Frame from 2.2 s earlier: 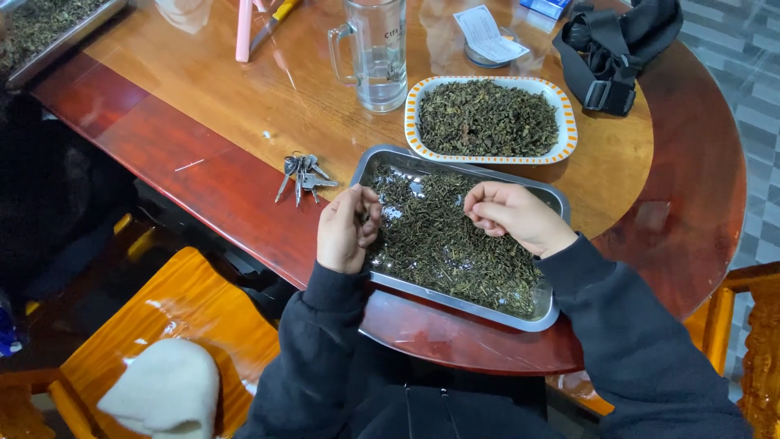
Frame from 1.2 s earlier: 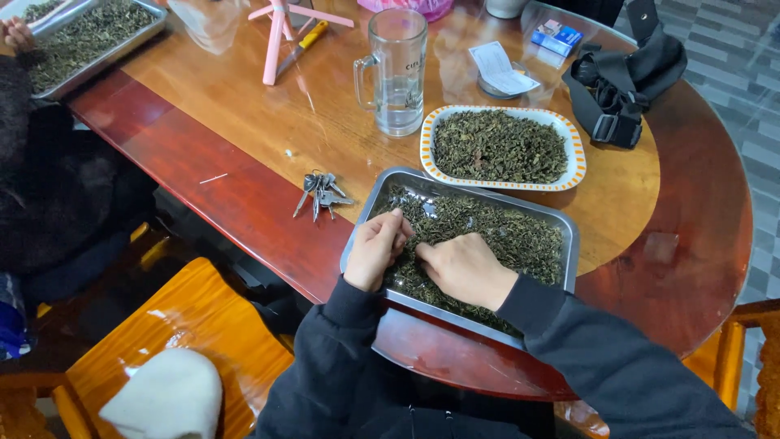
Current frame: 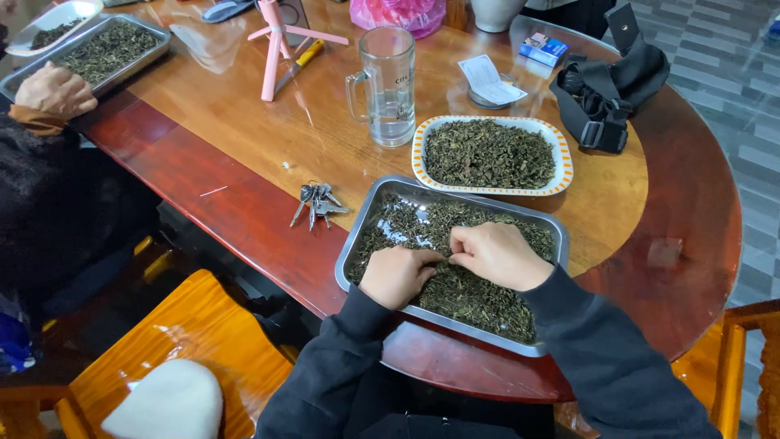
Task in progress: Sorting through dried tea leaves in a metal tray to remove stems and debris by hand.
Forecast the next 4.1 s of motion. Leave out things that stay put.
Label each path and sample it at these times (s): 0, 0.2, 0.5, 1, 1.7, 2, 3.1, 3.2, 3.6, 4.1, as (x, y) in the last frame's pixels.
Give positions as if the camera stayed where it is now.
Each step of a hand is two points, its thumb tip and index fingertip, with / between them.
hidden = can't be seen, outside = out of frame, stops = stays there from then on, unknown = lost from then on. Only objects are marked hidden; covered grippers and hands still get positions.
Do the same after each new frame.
left hand: (431, 269)/(438, 257) (430, 261)/(432, 255) (421, 247)/(417, 225) (440, 259)/(442, 258) (366, 253)/(364, 253) (406, 269)/(412, 272) (410, 210)/(416, 209) (411, 211)/(418, 210) (438, 249)/(440, 247) (405, 215)/(409, 215)
right hand: (457, 256)/(464, 253) (460, 256)/(467, 254) (463, 247)/(472, 249) (466, 242)/(471, 243) (471, 231)/(479, 233) (470, 230)/(479, 231) (481, 216)/(482, 219) (482, 213)/(486, 216) (488, 221)/(480, 220) (468, 245)/(471, 243)

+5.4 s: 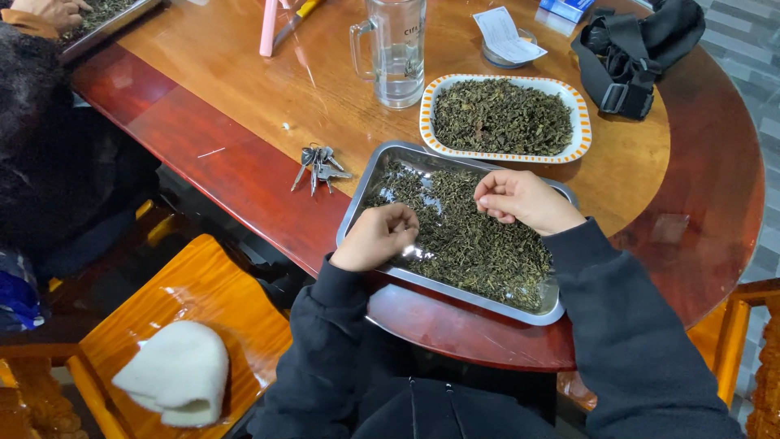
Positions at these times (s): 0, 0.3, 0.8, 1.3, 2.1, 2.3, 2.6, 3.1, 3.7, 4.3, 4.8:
left hand: (415, 236)/(418, 230) (386, 205)/(391, 204) (377, 194)/(382, 197) (403, 231)/(398, 231) (384, 176)/(392, 176) (391, 182)/(399, 183) (411, 194)/(414, 195) (449, 208)/(445, 203) (443, 206)/(437, 206) (438, 192)/(441, 196) (439, 205)/(439, 204)
right hand: (480, 203)/(478, 199) (474, 208)/(471, 212) (436, 267)/(437, 264) (439, 238)/(443, 240) (452, 260)/(443, 275) (473, 213)/(460, 213) (492, 195)/(481, 200) (499, 186)/(491, 190) (490, 195)/(485, 195) (483, 205)/(486, 205) (497, 182)/(494, 186)

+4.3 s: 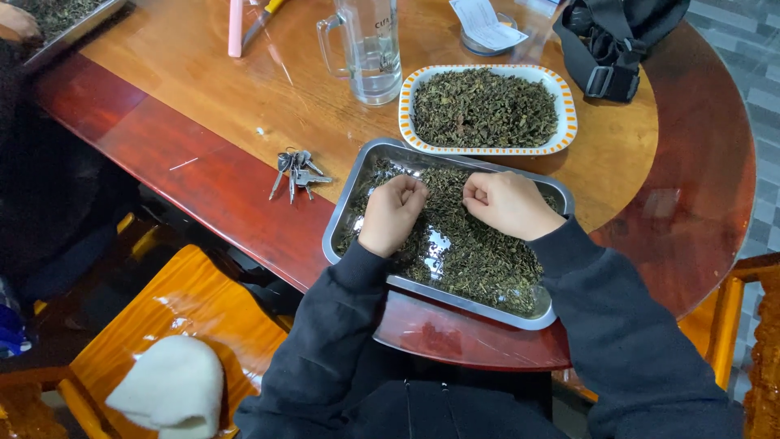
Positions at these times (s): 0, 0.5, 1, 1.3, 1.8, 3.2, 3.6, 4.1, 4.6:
left hand: (420, 192)/(424, 195) (423, 205)/(423, 203) (436, 218)/(432, 220) (429, 201)/(430, 201) (420, 192)/(418, 188) (416, 196)/(423, 194) (448, 220)/(450, 215) (441, 207)/(447, 200) (355, 227)/(356, 227)
right hand: (468, 202)/(471, 202) (480, 178)/(477, 183) (482, 176)/(473, 177) (461, 194)/(458, 190) (468, 190)/(468, 184) (472, 227)/(471, 234) (483, 197)/(483, 194) (487, 189)/(485, 186) (493, 180)/(483, 180)

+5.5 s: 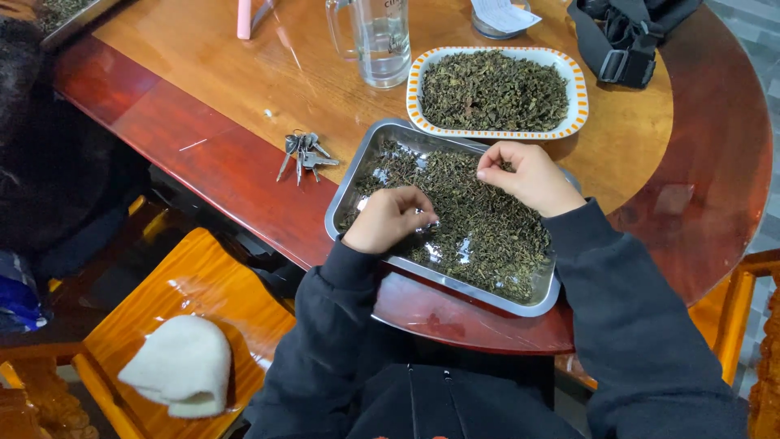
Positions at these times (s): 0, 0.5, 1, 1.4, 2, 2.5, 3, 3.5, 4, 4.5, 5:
left hand: (434, 219)/(435, 215) (433, 227)/(430, 222) (419, 189)/(419, 194) (414, 177)/(415, 191) (440, 222)/(447, 212) (447, 218)/(449, 222) (458, 223)/(461, 227) (385, 159)/(396, 159) (319, 171)/(327, 179) (335, 172)/(346, 184) (396, 158)/(395, 153)
right hand: (481, 173)/(479, 168) (478, 194)/(481, 189) (468, 199)/(459, 202) (456, 221)/(456, 219) (471, 178)/(475, 191) (473, 184)/(474, 190) (472, 182)/(473, 187) (470, 179)/(470, 185) (361, 182)/(373, 167) (364, 229)/(376, 222) (468, 166)/(465, 169)

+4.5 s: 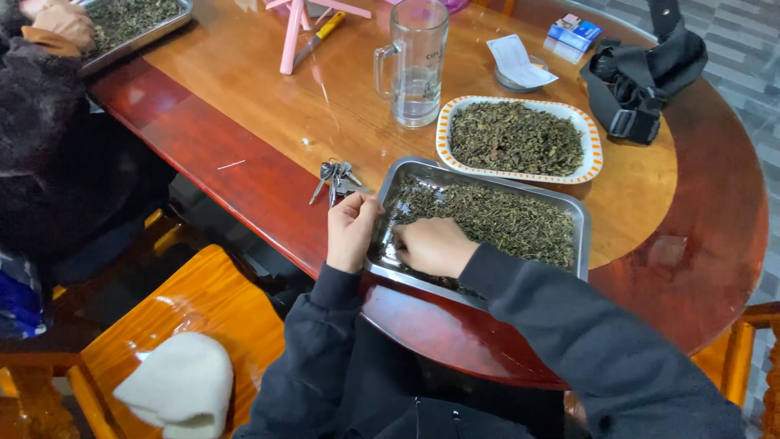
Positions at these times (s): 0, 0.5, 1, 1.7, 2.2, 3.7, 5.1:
left hand: (374, 200)/(383, 212) (426, 191)/(424, 187) (456, 195)/(458, 196) (475, 223)/(469, 219) (462, 191)/(464, 197) (469, 200)/(472, 211) (464, 201)/(464, 202)
right hand: (395, 255)/(405, 250) (500, 203)/(494, 206) (516, 200)/(509, 202) (508, 205)/(501, 207) (495, 246)/(504, 242) (502, 247)/(506, 247) (487, 246)/(484, 249)

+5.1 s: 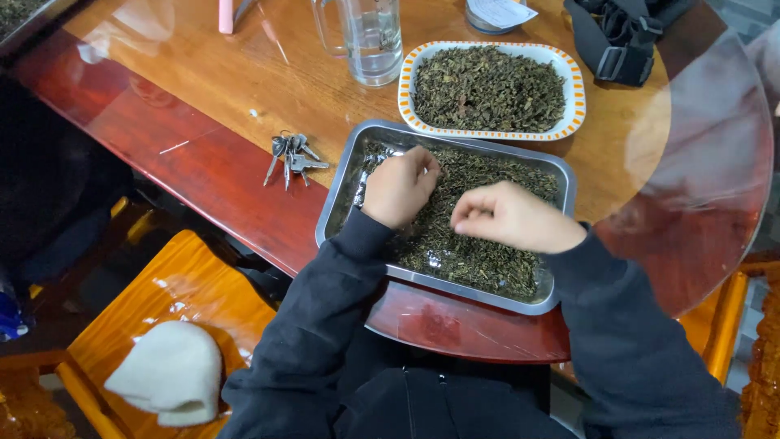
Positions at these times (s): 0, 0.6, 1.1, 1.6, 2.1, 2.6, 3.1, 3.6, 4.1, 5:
dried tea leaves: (448, 217) (447, 217) (458, 215) (459, 217) (461, 223) stops
left hand: (432, 171)/(432, 172) (442, 185)/(445, 183) (492, 262)/(502, 254) (469, 238)/(469, 237) (449, 196)/(449, 198) (459, 203)/(462, 197) (447, 200)/(451, 197) (440, 186)/(445, 181) (438, 196)/(438, 195) (444, 191)/(442, 193)
right hand: (456, 223)/(452, 226) (472, 226)/(468, 229) (508, 185)/(502, 184) (523, 179)/(520, 178) (518, 174)/(512, 170) (493, 216)/(486, 222) (506, 245)/(509, 244) (499, 229)/(502, 237) (509, 187)/(502, 186) (477, 203)/(477, 200)

